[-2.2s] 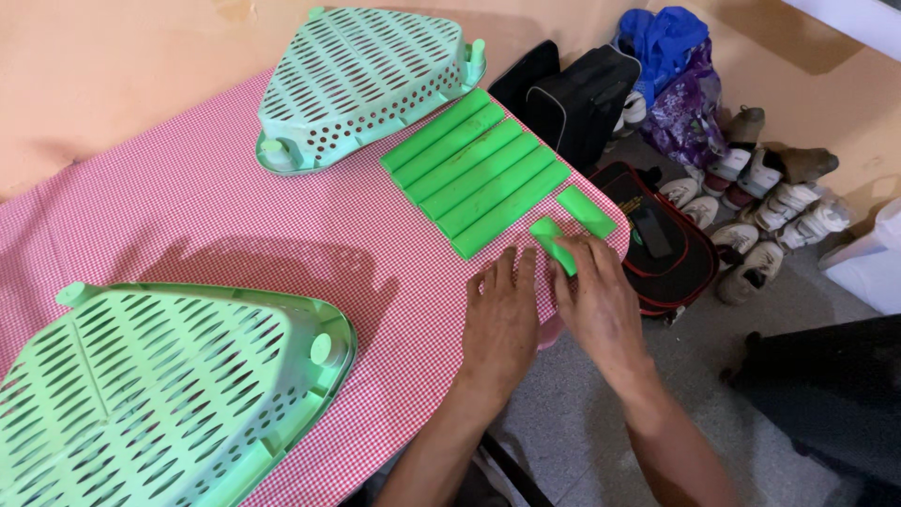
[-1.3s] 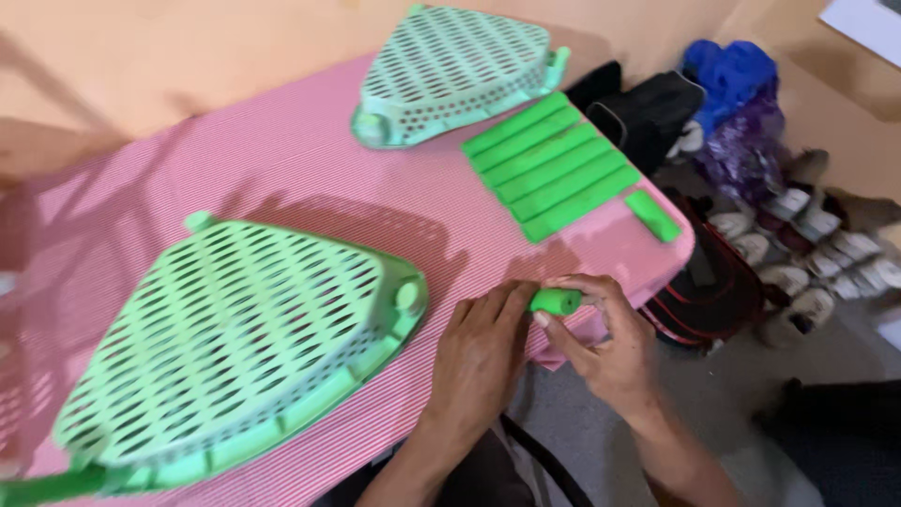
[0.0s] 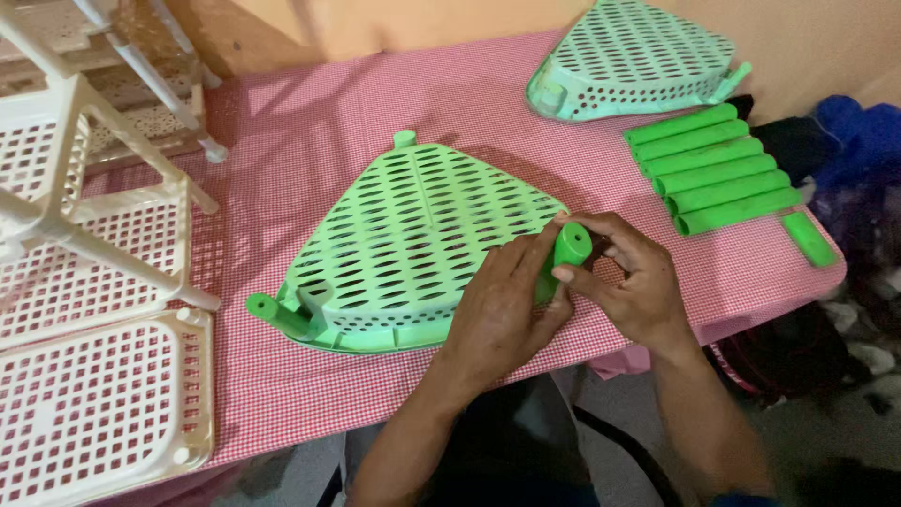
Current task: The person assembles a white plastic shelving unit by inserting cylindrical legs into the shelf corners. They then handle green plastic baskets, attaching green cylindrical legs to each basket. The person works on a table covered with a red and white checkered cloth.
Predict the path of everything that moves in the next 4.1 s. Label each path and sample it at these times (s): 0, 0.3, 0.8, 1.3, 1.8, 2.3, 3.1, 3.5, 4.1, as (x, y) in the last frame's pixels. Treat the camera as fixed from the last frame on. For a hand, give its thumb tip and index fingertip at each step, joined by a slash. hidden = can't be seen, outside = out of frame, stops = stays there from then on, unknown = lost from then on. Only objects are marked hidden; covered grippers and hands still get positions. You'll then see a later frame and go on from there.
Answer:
green triangular basket with legs: (422, 242) (426, 238) (419, 238) (415, 237) (418, 234) (416, 235) (422, 237) (438, 231) (440, 230)
short green cylindrical leg: (567, 253) (595, 242) (599, 217) (596, 214) (599, 219) (601, 222) (588, 230) (599, 235) (602, 234)
left hand: (567, 297)/(557, 218) (591, 292)/(588, 225) (586, 250)/(587, 208) (586, 250)/(585, 203) (608, 207)/(583, 222) (610, 212)/(579, 202) (544, 275)/(509, 221) (457, 325)/(411, 269) (461, 339)/(418, 273)
right hand: (557, 273)/(562, 221) (579, 264)/(597, 215) (588, 236)/(601, 195) (581, 234)/(591, 196) (621, 200)/(588, 212) (613, 203)/(593, 202) (586, 246)/(601, 193) (542, 271)/(627, 194) (488, 329)/(507, 259)

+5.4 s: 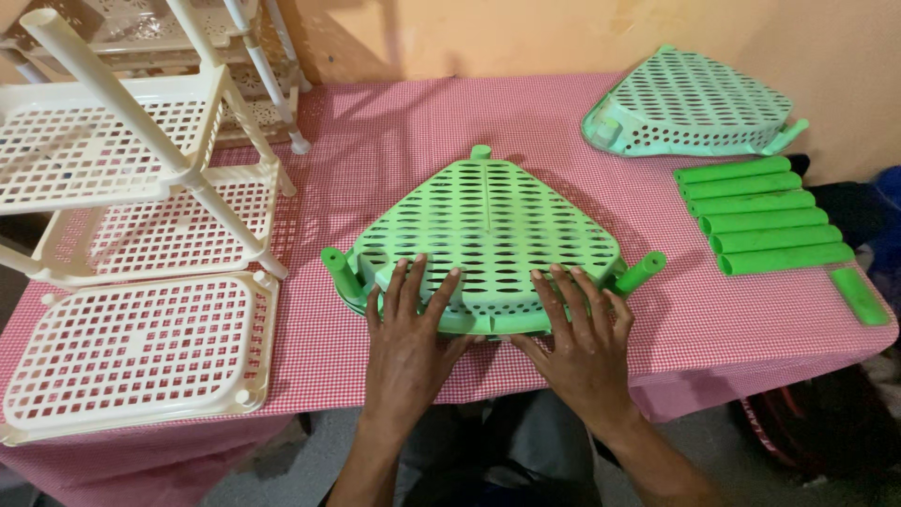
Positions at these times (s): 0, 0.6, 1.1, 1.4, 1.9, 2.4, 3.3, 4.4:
green triangular basket with legs: (486, 242) (482, 244) (494, 243) (501, 247) (502, 248) (498, 249) (510, 249) (503, 242)
short green cylindrical leg: (639, 273) (639, 270) (641, 293) (641, 307) (640, 311) (637, 314) (574, 352) (501, 357)
left hand: (479, 341)/(453, 270) (482, 344)/(466, 283) (473, 335)/(462, 277) (473, 334)/(462, 274) (516, 349)/(486, 274) (516, 345)/(504, 283) (463, 312)/(452, 271) (523, 370)/(504, 318)
right hand: (508, 344)/(539, 280) (611, 270)/(649, 234) (621, 288)/(651, 262) (618, 302)/(645, 280) (631, 319)/(651, 252) (596, 319)/(599, 275) (553, 354)/(558, 302) (553, 270)/(559, 225)

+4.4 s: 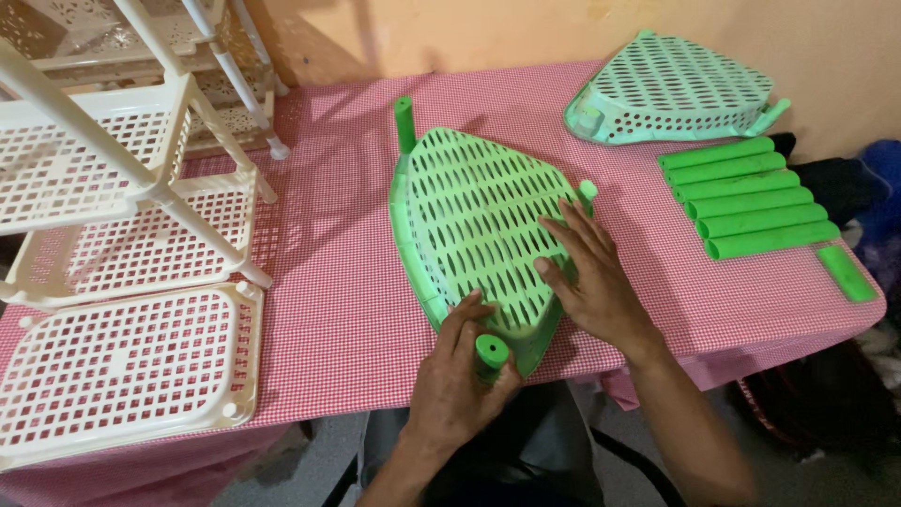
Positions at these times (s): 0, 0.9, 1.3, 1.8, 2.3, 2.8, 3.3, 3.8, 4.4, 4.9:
green triangular basket with legs: (486, 237) (491, 241) (491, 244) (487, 244) (467, 237) (457, 241) (448, 239) (453, 240) (458, 237) (457, 230)
short green cylindrical leg: (490, 353) (397, 319) (366, 296) (351, 265) (325, 216) (318, 200) (304, 195) (314, 190) (320, 180) (333, 178)
left hand: (511, 366)/(490, 314) (425, 330)/(376, 286) (424, 334)/(364, 307) (475, 340)/(430, 269) (480, 352)/(427, 293) (496, 366)/(457, 291) (472, 362)/(443, 286) (474, 361)/(421, 275) (469, 363)/(430, 273) (484, 346)/(442, 280)
right hand: (538, 263)/(542, 216) (582, 251)/(589, 221) (568, 288)/(588, 254) (542, 327)/(572, 281) (514, 351)/(528, 304) (480, 355)/(491, 316) (473, 362)/(515, 270) (491, 355)/(522, 280) (484, 363)/(509, 281) (495, 355)/(532, 275)

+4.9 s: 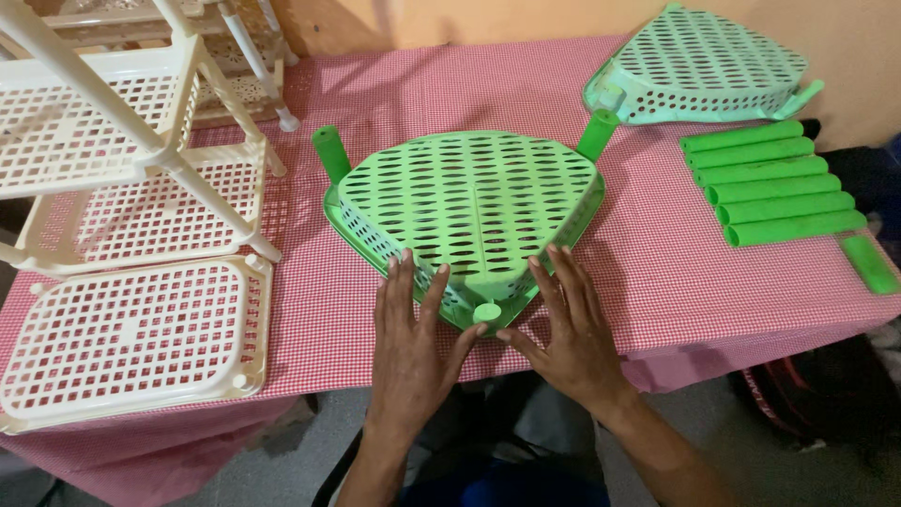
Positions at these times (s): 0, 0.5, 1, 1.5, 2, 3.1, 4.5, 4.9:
short green cylindrical leg: (870, 263) (870, 263) (870, 263) (840, 242) (838, 255) (513, 278) (484, 307) (481, 314)
left hand: (484, 330)/(441, 263) (642, 305)/(638, 250) (821, 279)/(840, 240) (812, 303)/(838, 242) (814, 302)/(834, 248) (490, 331)/(502, 271) (481, 330)/(471, 287) (481, 335)/(472, 293)
right hand: (496, 339)/(534, 258) (651, 295)/(698, 244) (841, 280)/(896, 251) (830, 275)/(872, 244) (821, 283)/(861, 262) (515, 323)/(535, 284) (498, 305)/(491, 287) (493, 305)/(485, 291)

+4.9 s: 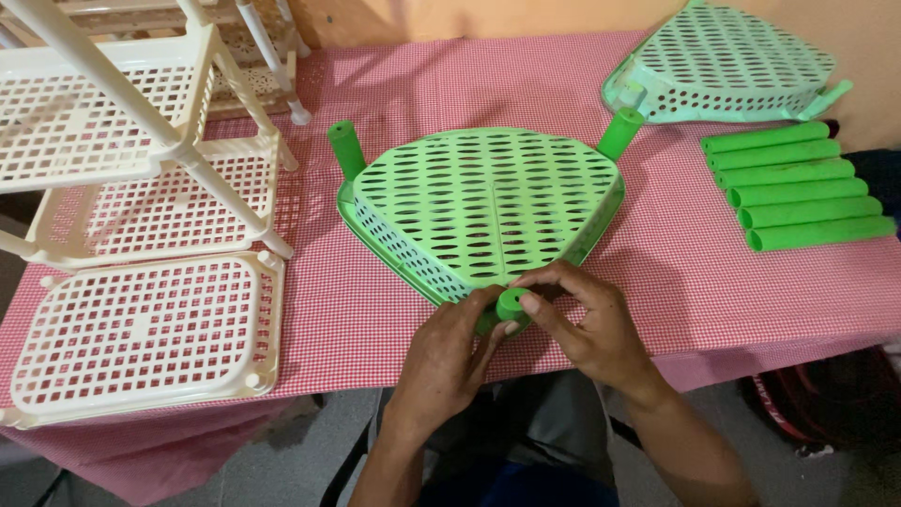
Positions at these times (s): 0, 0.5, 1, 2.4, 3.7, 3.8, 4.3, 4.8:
green triangular basket with legs: (486, 215) (486, 215) (486, 215) (485, 210) (487, 205) (486, 204) (483, 193) (483, 189)
short green cylindrical leg: (346, 149) (346, 149) (346, 149) (343, 145) (342, 133) (340, 130) (328, 118) (320, 118)
short green cylindrical leg: (511, 308) (514, 311) (515, 311) (512, 302) (508, 288) (506, 286) (508, 292) (515, 285)
left hand: (510, 330)/(503, 287) (513, 331)/(504, 291) (503, 332)/(491, 294) (360, 242)/(382, 232) (340, 155)/(339, 177) (349, 147)/(348, 191) (343, 129)/(349, 187) (331, 124)/(323, 181)
right hand: (524, 301)/(515, 286) (524, 308)/(514, 292) (528, 307)/(517, 292) (605, 225)/(600, 211) (619, 146)/(609, 164) (610, 142)/(600, 162) (613, 123)/(598, 155) (607, 111)/(601, 141)

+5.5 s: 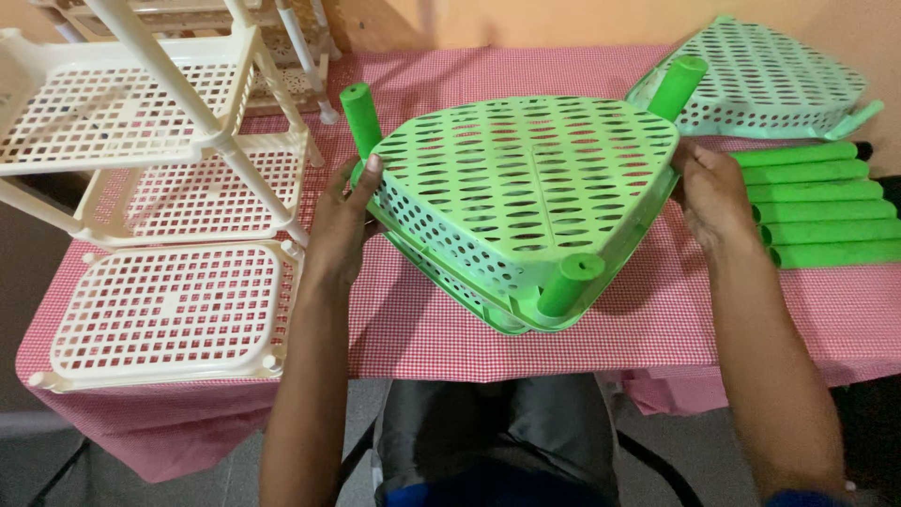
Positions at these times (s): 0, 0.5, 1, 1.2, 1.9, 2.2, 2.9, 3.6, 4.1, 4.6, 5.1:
green triangular basket with legs: (521, 190) (510, 182) (514, 189) (514, 193) (536, 195) (537, 207) (541, 255) (532, 270) (534, 227) (515, 243) (529, 237)
short green cylindrical leg: (362, 120) (352, 113) (356, 111) (356, 109) (379, 89) (370, 113) (379, 159) (367, 179) (377, 120) (357, 156) (365, 145)
short green cylindrical leg: (569, 284) (543, 264) (554, 277) (548, 286) (608, 301) (600, 319) (631, 378) (627, 399) (599, 348) (584, 370) (608, 364)
pale green triangular basket: (486, 261) (486, 261) (486, 261) (486, 261) (484, 236) (489, 216) (502, 165) (481, 154) (496, 77) (495, 85) (494, 75)
left hand: (374, 161)/(365, 161) (362, 151)/(362, 157) (365, 154)/(361, 154) (363, 152)/(353, 152) (512, 314)/(447, 249) (500, 259)/(484, 220) (547, 279)/(556, 257) (544, 294)/(553, 278) (533, 184)/(539, 172) (516, 187)/(524, 179) (378, 177)/(393, 169)
right hand: (675, 148)/(656, 142) (671, 160)/(649, 150) (677, 167)/(653, 157) (675, 175)/(659, 148) (699, 189)/(683, 166) (699, 195)/(685, 172) (710, 223)/(683, 205) (704, 228)/(683, 214) (703, 210)/(684, 188) (691, 217)/(674, 198) (698, 212)/(681, 195)

